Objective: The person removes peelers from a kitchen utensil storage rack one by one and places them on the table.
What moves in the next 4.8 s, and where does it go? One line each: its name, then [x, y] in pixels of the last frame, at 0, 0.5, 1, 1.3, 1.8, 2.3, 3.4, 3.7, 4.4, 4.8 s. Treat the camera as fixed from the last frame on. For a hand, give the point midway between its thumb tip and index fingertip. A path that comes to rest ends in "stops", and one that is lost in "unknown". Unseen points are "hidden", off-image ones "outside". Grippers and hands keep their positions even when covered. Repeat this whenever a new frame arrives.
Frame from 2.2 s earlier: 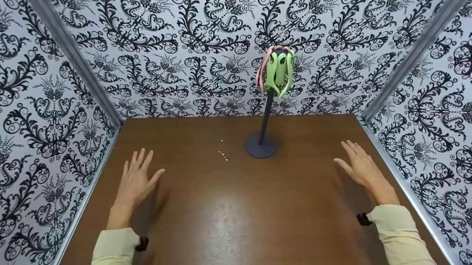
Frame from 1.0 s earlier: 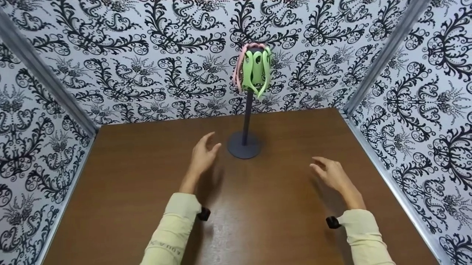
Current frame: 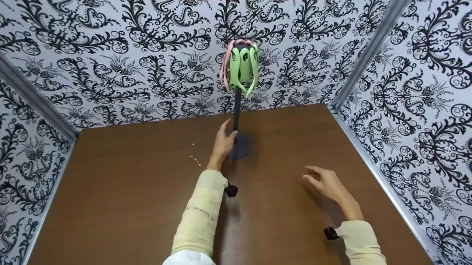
dark gray utensil rack with hanging peelers: [237, 100] [237, 100] [237, 102] [235, 108] [232, 117] [227, 130] [218, 157] [217, 161] [212, 172] [210, 175]
green plastic peeler: [254, 70] [254, 69] [253, 72] [251, 78] [245, 88] [241, 100] [229, 130] [226, 135] [219, 149] [220, 152]
left hand: [235, 127] [241, 121] [242, 125] [241, 130] [238, 140] [233, 151] [228, 173] [226, 177] [222, 189] [221, 190]
right hand: [306, 174] [311, 175] [308, 171] [304, 165] [298, 156] [291, 148] [279, 137] [275, 132] [265, 135] [258, 137]

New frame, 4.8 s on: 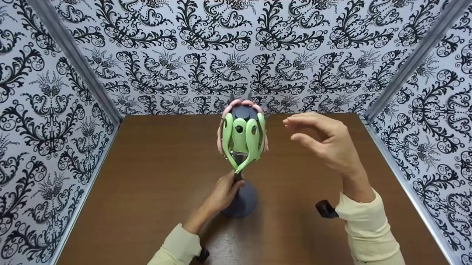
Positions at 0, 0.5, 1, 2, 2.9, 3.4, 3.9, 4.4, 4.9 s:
right hand: [291, 131] [285, 131] [276, 135] [265, 139] [259, 138] [258, 137] [262, 137] [267, 136] [269, 137]

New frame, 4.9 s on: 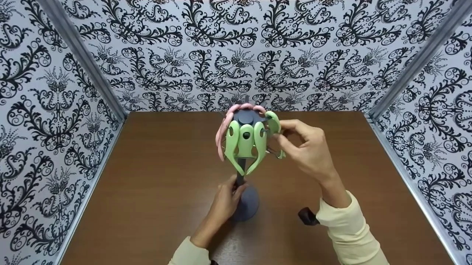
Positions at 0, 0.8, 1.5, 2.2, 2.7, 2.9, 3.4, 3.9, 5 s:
green plastic peeler: [277, 130] [281, 132] [284, 132] [303, 122] [336, 116] [348, 115] [375, 109] [375, 110] [360, 134]
right hand: [276, 134] [279, 135] [282, 135] [303, 127] [336, 121] [349, 120] [373, 114] [375, 114] [360, 137]

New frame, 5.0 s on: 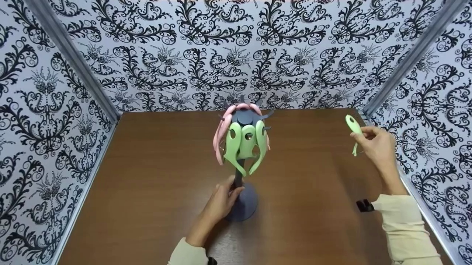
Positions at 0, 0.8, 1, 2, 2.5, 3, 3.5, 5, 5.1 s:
green plastic peeler: [356, 131] [342, 151] [340, 154] [334, 162] [334, 162] [334, 163] [334, 162] [340, 169] [340, 169]
right hand: [356, 134] [343, 153] [341, 156] [334, 167] [335, 166] [335, 168] [338, 161] [328, 132] [327, 131]

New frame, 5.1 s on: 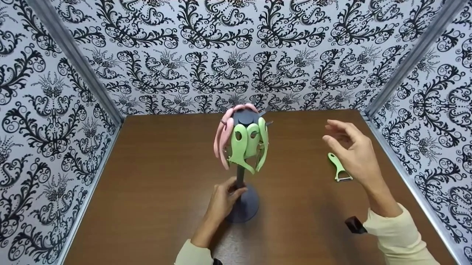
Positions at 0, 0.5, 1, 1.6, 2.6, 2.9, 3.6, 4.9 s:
green plastic peeler: [265, 140] [266, 137] [266, 135] [266, 132] stops
right hand: [327, 131] [318, 127] [309, 124] [299, 120] [273, 122] [267, 126] [262, 130] [263, 130]

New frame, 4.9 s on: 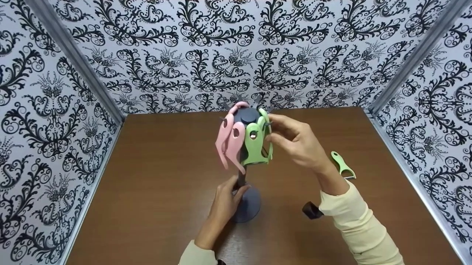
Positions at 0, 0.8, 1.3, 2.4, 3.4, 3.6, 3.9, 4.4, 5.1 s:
green plastic peeler: [268, 129] [276, 127] [280, 127] [311, 120] [347, 122] [348, 124] [348, 127] [341, 135] [334, 151]
right hand: [265, 130] [274, 126] [277, 126] [307, 118] [343, 122] [345, 124] [346, 127] [340, 136] [333, 153]

